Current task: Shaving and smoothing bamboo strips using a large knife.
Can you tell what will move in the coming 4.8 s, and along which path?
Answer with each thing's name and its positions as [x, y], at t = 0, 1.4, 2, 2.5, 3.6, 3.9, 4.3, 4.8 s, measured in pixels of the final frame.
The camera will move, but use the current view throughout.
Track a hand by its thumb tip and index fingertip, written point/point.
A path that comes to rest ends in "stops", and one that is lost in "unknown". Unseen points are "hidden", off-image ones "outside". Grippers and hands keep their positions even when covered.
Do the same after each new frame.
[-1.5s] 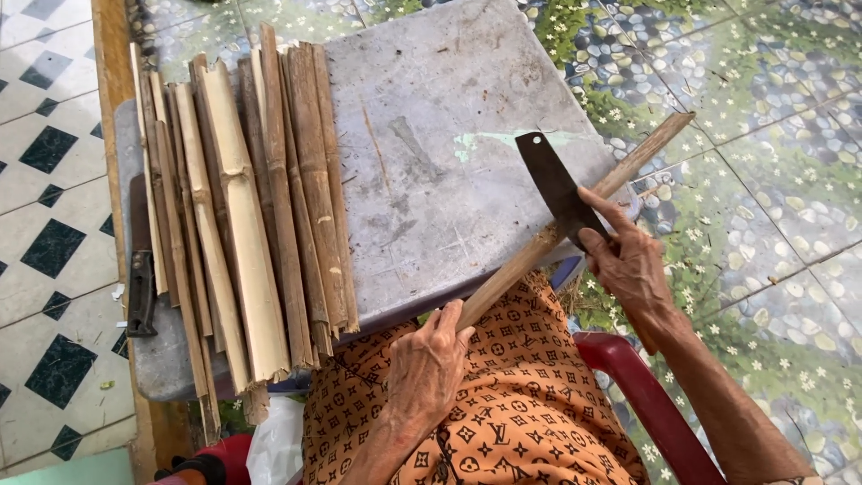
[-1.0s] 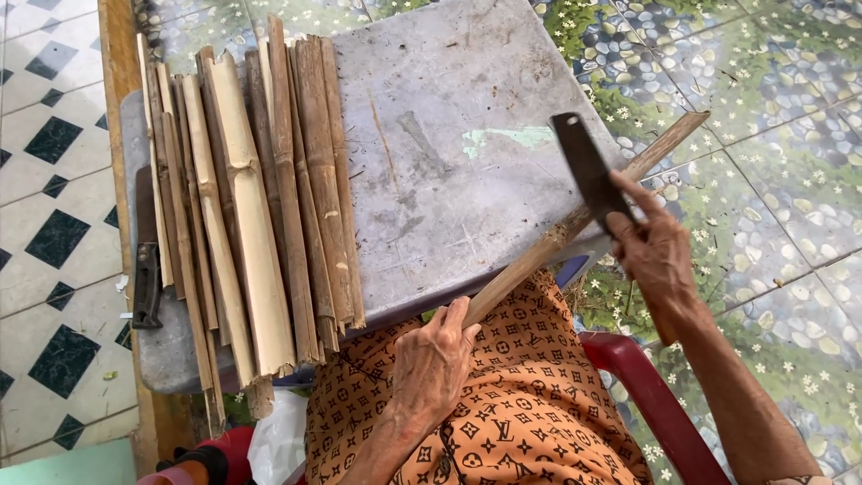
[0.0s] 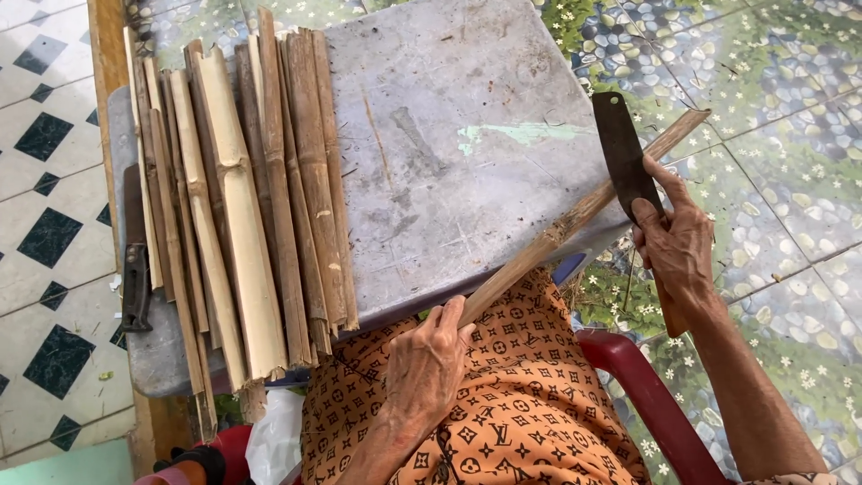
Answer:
large dark knife with wooden handle: [637, 190] [666, 166] [624, 191] [662, 174] [638, 205] [606, 236] [584, 247] [598, 240]
right hand: [640, 203]/[649, 158] [674, 175]/[665, 180] [644, 202]/[632, 209] [667, 194]/[661, 200] [653, 221]/[646, 231] [621, 248]/[615, 256] [607, 261]/[598, 260] [618, 256]/[610, 267]

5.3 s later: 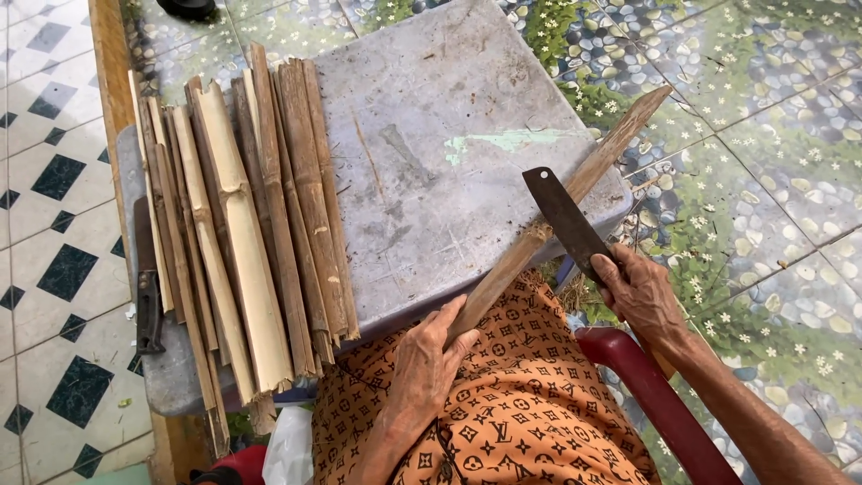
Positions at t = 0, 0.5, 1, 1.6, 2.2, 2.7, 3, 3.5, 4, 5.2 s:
large dark knife with wooden handle: [585, 247] [579, 250] [632, 195] [616, 212] [602, 220] [576, 245] [647, 174] [595, 201] [643, 171] [567, 234]
left hand: [474, 336]/[460, 294] [473, 335]/[459, 293] [471, 332]/[456, 290] [469, 329]/[457, 286] [468, 327]/[455, 286] [467, 328]/[456, 285] [460, 326]/[456, 285] [460, 326]/[455, 283] [454, 318]/[456, 283] [457, 317]/[455, 283]
right hand: [600, 261]/[597, 276] [597, 268]/[599, 282] [640, 212]/[635, 217] [632, 230]/[623, 227] [616, 231]/[611, 241] [597, 257]/[593, 265] [657, 182]/[652, 185] [611, 222]/[602, 224] [648, 181]/[642, 193] [582, 250]/[577, 261]

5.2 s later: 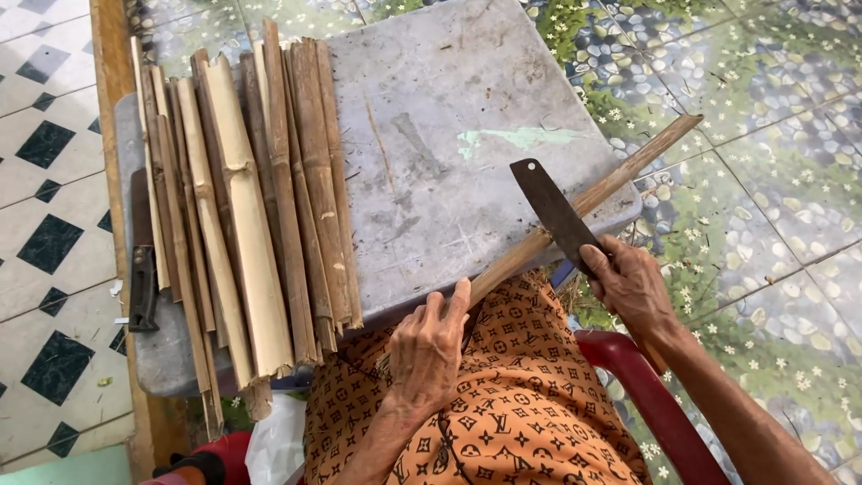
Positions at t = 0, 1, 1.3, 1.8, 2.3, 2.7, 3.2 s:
large dark knife with wooden handle: [574, 238] [551, 264] [594, 238] [625, 205] [672, 149] [678, 128] [582, 204]
long brown bamboo strip: [537, 241] [549, 228] [541, 229] [539, 224] [527, 241] stops
left hand: [460, 314]/[461, 279] [453, 313]/[459, 277] [444, 313]/[457, 283] [454, 328]/[458, 291] [445, 322]/[434, 329] [446, 321]/[436, 330] [451, 319]/[442, 327]
right hand: [589, 255]/[582, 265] [576, 276]/[569, 288] [611, 254]/[600, 260] [623, 233]/[618, 210] [685, 163]/[680, 167] [684, 134]/[679, 149] [598, 213]/[601, 231]

